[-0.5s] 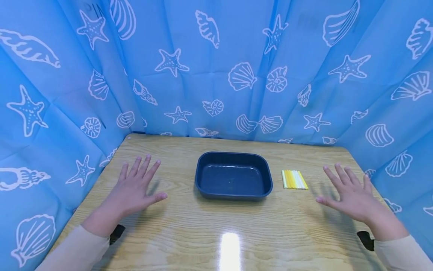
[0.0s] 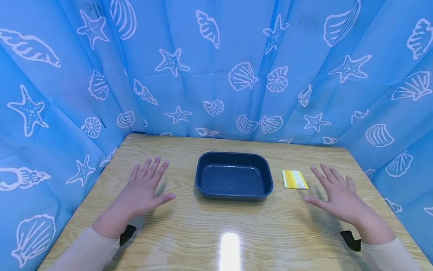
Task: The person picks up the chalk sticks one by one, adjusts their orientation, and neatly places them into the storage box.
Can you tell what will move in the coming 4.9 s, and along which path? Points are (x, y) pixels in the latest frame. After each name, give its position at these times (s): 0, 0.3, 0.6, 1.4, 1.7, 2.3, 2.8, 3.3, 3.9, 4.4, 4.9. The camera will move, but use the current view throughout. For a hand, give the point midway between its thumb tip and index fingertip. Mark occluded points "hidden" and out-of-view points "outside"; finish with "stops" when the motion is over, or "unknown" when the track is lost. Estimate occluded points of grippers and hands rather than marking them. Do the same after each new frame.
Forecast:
right hand: (308, 182) (299, 180) (289, 178) (268, 180) (265, 181) (263, 183) (263, 182) (264, 182) (270, 180) (284, 175) (295, 175)

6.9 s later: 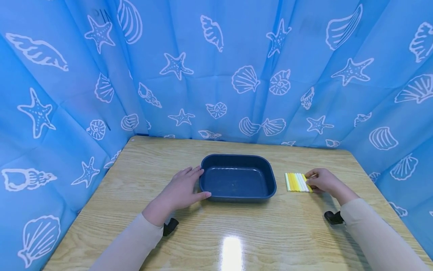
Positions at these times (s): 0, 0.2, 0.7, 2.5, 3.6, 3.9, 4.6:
yellow chalk stick: (307, 183) (308, 183) (309, 182) (310, 175) (289, 165) (280, 164) (254, 158)
right hand: (306, 179) (307, 179) (307, 180) (306, 170) (285, 161) (276, 160) (251, 154)

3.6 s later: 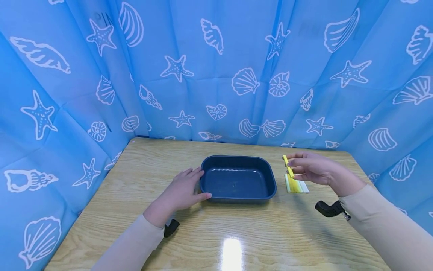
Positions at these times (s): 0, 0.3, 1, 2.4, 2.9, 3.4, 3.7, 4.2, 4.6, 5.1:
yellow chalk stick: (288, 166) (279, 165) (254, 159) (222, 168) (217, 177) (219, 180) (219, 181) (213, 181) stops
right hand: (285, 162) (276, 161) (251, 156) (220, 167) (213, 177) (216, 179) (216, 179) (218, 179) (222, 176) (229, 170)

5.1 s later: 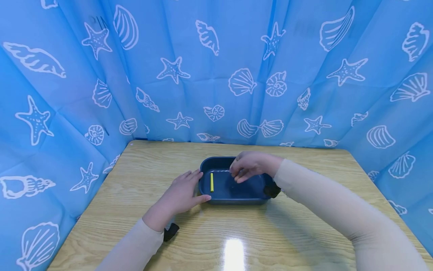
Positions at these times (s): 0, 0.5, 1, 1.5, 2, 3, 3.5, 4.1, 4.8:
right hand: (228, 171) (244, 167) (263, 170) (278, 173) (294, 174) (303, 176) unknown

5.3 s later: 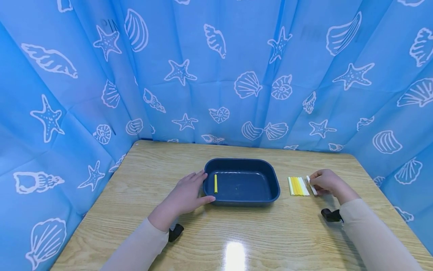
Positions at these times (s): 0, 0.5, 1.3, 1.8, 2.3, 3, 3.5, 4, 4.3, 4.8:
white chalk stick: (312, 185) (312, 183) (306, 175) (298, 170) (285, 167) (264, 166) (251, 164) (236, 165) (230, 171) (223, 180)
right hand: (309, 182) (310, 179) (303, 172) (294, 167) (282, 165) (261, 164) (248, 161) (233, 163) (227, 169) (220, 178)

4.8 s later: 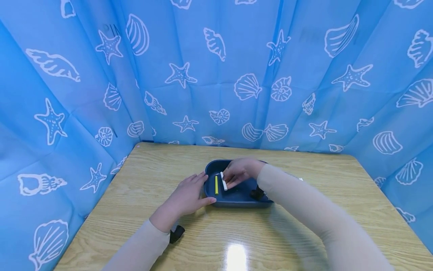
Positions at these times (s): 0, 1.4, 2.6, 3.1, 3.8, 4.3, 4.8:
right hand: (220, 179) (224, 178) (249, 175) (264, 180) (290, 179) (302, 180) (305, 182)

